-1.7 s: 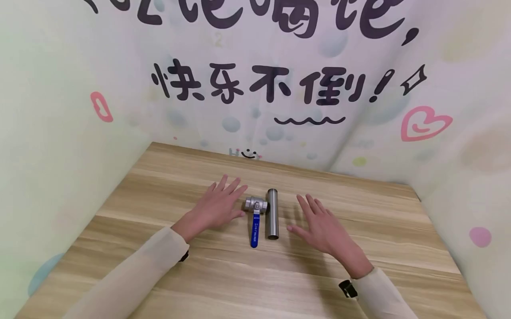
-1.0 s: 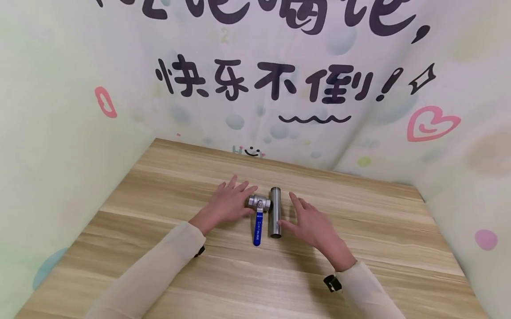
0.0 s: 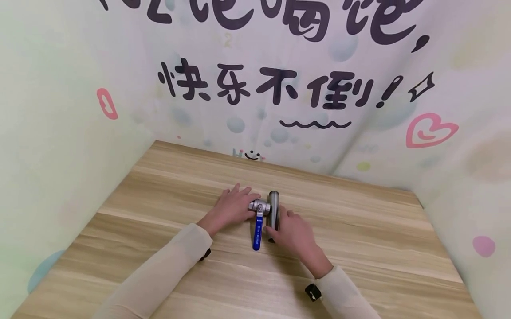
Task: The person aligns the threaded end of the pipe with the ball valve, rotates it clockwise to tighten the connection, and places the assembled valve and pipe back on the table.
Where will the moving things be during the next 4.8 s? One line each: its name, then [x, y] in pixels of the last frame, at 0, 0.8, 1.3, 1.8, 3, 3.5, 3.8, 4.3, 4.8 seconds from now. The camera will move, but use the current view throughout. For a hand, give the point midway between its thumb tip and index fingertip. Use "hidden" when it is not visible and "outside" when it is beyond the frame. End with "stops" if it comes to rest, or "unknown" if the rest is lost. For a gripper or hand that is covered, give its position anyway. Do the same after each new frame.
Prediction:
ball valve with blue handle: [259, 211] [261, 211] [259, 205] [256, 196] [250, 198] [253, 197] [252, 197] [246, 198] [245, 197]
threaded steel pipe: [273, 215] [274, 214] [278, 210] [282, 200] [294, 198] [293, 200] [291, 200] [286, 200] [284, 199]
left hand: [258, 205] [255, 210] [255, 207] [252, 197] [249, 195] [252, 193] [252, 193] [246, 193] [245, 193]
right hand: [272, 218] [270, 224] [277, 220] [288, 202] [307, 196] [306, 198] [304, 199] [298, 199] [297, 200]

